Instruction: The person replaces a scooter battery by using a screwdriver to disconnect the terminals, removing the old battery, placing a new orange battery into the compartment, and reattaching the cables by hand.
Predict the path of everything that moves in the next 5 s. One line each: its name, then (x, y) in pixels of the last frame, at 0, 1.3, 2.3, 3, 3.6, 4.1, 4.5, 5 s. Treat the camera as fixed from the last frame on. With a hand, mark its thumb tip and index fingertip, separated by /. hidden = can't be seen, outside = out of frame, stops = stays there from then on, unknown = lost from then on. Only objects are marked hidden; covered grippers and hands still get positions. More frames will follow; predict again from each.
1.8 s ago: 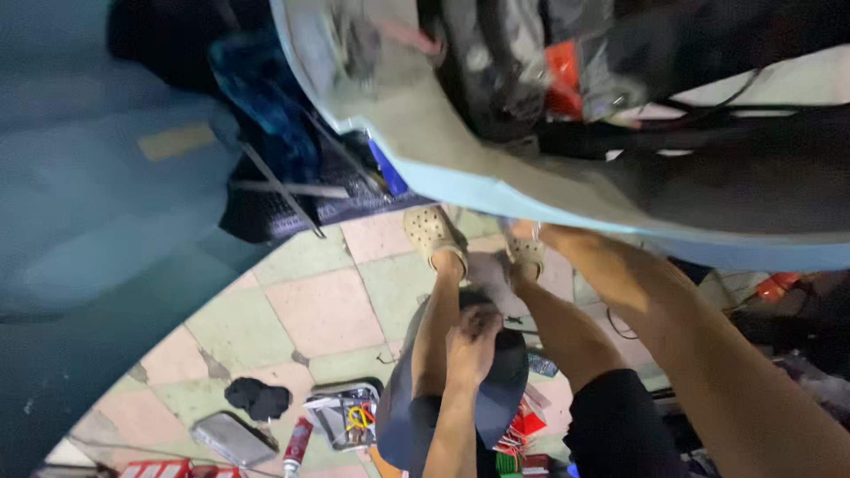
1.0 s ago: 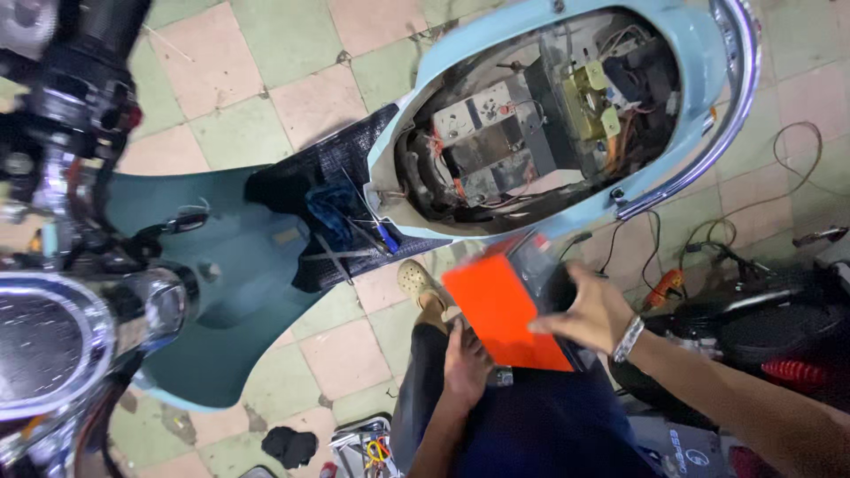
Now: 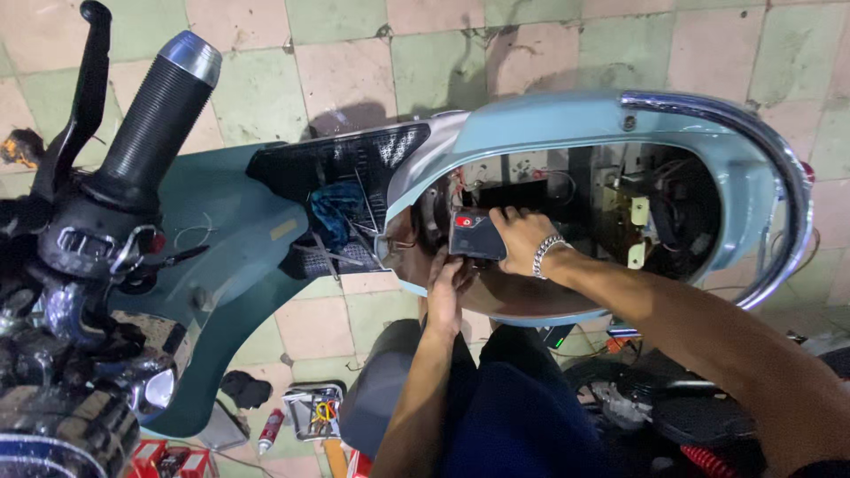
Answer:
orange and black battery: (489, 235) (510, 209) (507, 201) stops
cross-shaped metal bracket: (325, 251) (325, 251) (321, 253) (361, 358) (593, 305) (558, 311) (556, 322) (538, 267)
left hand: (455, 263)/(453, 245) (484, 234)/(457, 222) (326, 238)/(305, 237) (350, 312)/(346, 336) (488, 259)/(491, 258) (540, 275)/(539, 278) (584, 332)/(586, 305) (553, 311)/(548, 285)
right hand: (504, 262)/(498, 213) (514, 236)/(500, 204) (425, 288)/(430, 275) (447, 313)/(456, 292) (612, 322)/(624, 328) (583, 336)/(578, 330) (706, 298)/(722, 252) (677, 308)/(687, 314)

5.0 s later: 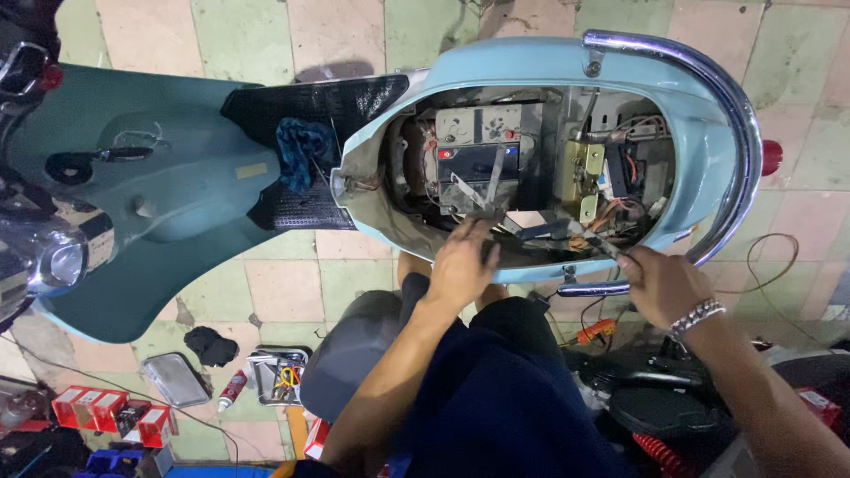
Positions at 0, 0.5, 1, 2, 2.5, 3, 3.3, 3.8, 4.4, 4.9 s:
cross-shaped metal bracket: (489, 208) (477, 187) (556, 191) (539, 206) (451, 172) (446, 170) (468, 173) (472, 159) (479, 150) (469, 166)
red-tipped battery cable: hidden hidden hidden (428, 181) (436, 215) stops
left hand: (495, 248)/(493, 222) (494, 210)/(492, 219) (543, 241)/(531, 220) (431, 184)/(431, 185) (434, 214)/(427, 203) stops
right hand: (619, 258)/(630, 268) (598, 281)/(599, 288) (564, 344)/(553, 314) (557, 220)/(575, 229) (462, 177)/(481, 184) (457, 180)/(473, 185) (478, 180)/(488, 180) (474, 157)/(493, 155) (505, 145)/(528, 144) (529, 165)/(513, 183)

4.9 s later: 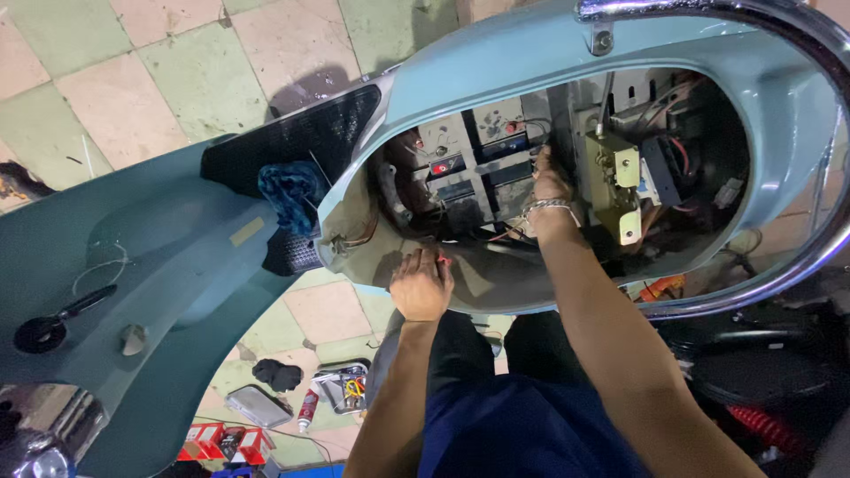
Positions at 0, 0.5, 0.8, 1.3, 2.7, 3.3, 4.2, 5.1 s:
left hand: (442, 261)/(433, 248) (442, 261)/(429, 252) (442, 259)/(430, 254) (447, 259)/(436, 253) (318, 248)/(314, 250) (325, 214)/(320, 209) (345, 213)/(342, 204) (258, 249)/(281, 239)
right hand: (546, 151)/(531, 174) (552, 132)/(537, 149) (548, 155)/(534, 158) (517, 156)/(519, 164) (371, 265)/(382, 261) (365, 270)/(374, 269) (374, 273)/(382, 272) (376, 273)/(385, 265)

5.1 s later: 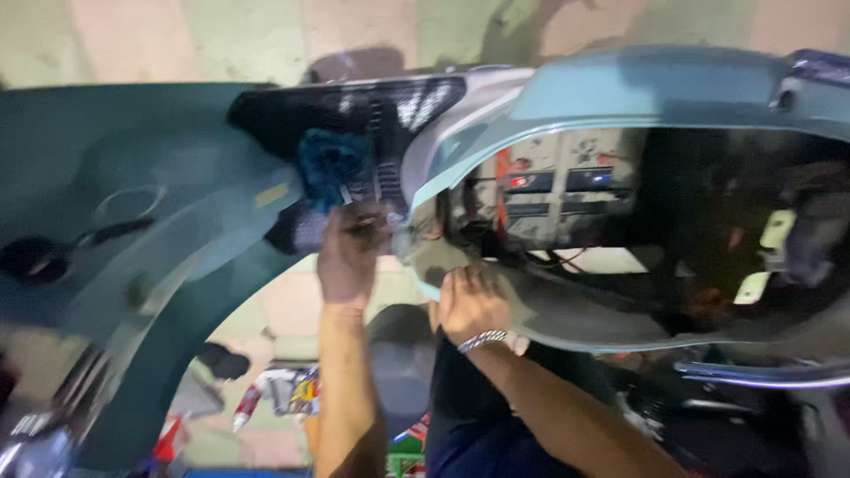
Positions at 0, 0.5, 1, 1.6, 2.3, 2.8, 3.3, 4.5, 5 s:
long blue-handled screwdriver: (388, 212) (388, 212) (388, 212) (388, 212) (388, 212) (388, 212) (388, 212) (391, 297) (318, 351)
small metal screws: (364, 231) (491, 265) (561, 202) hidden hidden hidden hidden hidden hidden
left hand: (333, 221)/(363, 216) (468, 273)/(501, 237) (572, 206)/(567, 197) (584, 204)/(584, 186) (567, 236)/(566, 215) (498, 290)/(501, 275) (332, 213)/(321, 210) (407, 319)/(389, 303) (235, 390)/(243, 378)
right hand: (452, 280)/(458, 273) (461, 289)/(466, 267) (541, 334)/(549, 327) (534, 338)/(546, 326) (531, 341)/(546, 325) (544, 335)/(556, 336) (537, 325)/(550, 324) (535, 335)/(556, 320) (356, 367)/(345, 348)

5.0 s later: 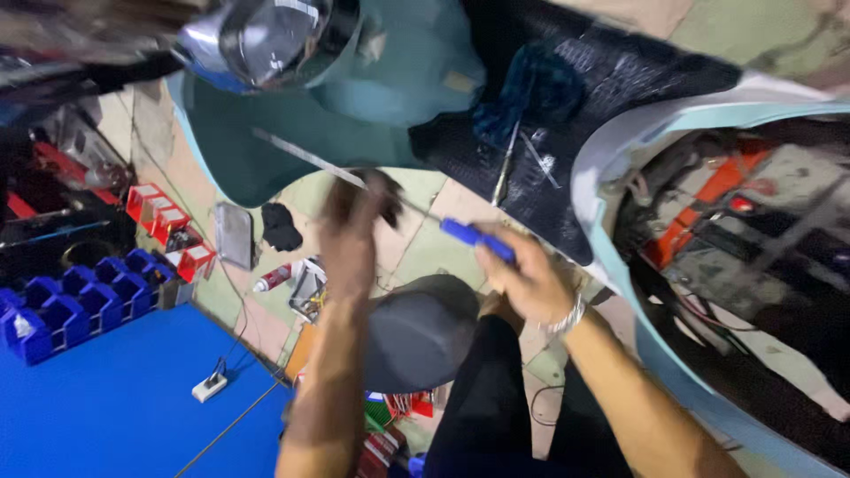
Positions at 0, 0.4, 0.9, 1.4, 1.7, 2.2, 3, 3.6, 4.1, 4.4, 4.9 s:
long blue-handled screwdriver: (441, 223) (413, 193) (403, 201) (410, 207) (408, 208) (409, 208) (411, 202) (370, 187) (375, 198) (423, 237) (522, 295)
left hand: (375, 187)/(381, 186) (278, 119)/(274, 99) (266, 122)/(266, 98) (286, 128)/(299, 127) (320, 143)/(324, 169) (313, 144)/(322, 162) (328, 138)/(335, 135) (310, 143)/(313, 117) (227, 117)/(235, 107) (252, 135)/(251, 131) (479, 158)/(478, 159)
right hand: (479, 257)/(470, 236) (451, 213)/(437, 208) (441, 223)/(423, 223) (432, 231)/(419, 227) (428, 227)/(428, 200) (456, 229)/(415, 211) (411, 220)/(424, 187) (383, 204)/(381, 200) (374, 198)/(371, 169) (419, 239)/(425, 226) (507, 289)/(502, 293)

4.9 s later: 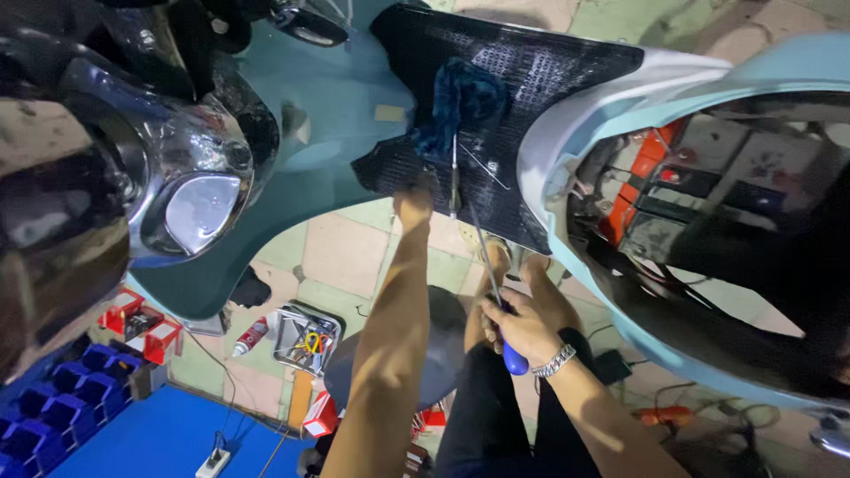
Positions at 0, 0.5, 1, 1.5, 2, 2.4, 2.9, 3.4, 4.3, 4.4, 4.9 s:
long blue-handled screwdriver: (499, 303) (503, 348) (559, 335) (582, 291) (471, 148) (425, 127) (415, 120) (411, 120) (406, 101) (410, 101) (404, 109)
scooter handlebar with chrome speedometer: (53, 212) (53, 212) outside outside stops
left hand: (424, 176)/(424, 176) (198, 422)/(188, 391) outside outside/(572, 455) (427, 123)/(433, 133) (383, 94)/(392, 109) (367, 86)/(378, 105) (365, 89)/(377, 105) (378, 83)/(378, 100) (372, 79)/(369, 97) (361, 86)/(354, 89)
right hand: (484, 303)/(480, 307) (501, 390)/(498, 347) (581, 391)/(560, 318) (615, 338)/(567, 301) (517, 157)/(483, 156) (457, 135)/(455, 149) (449, 123)/(439, 151) (448, 121)/(434, 148) (420, 129)/(420, 124) (429, 113)/(426, 84) (426, 124)/(434, 101)

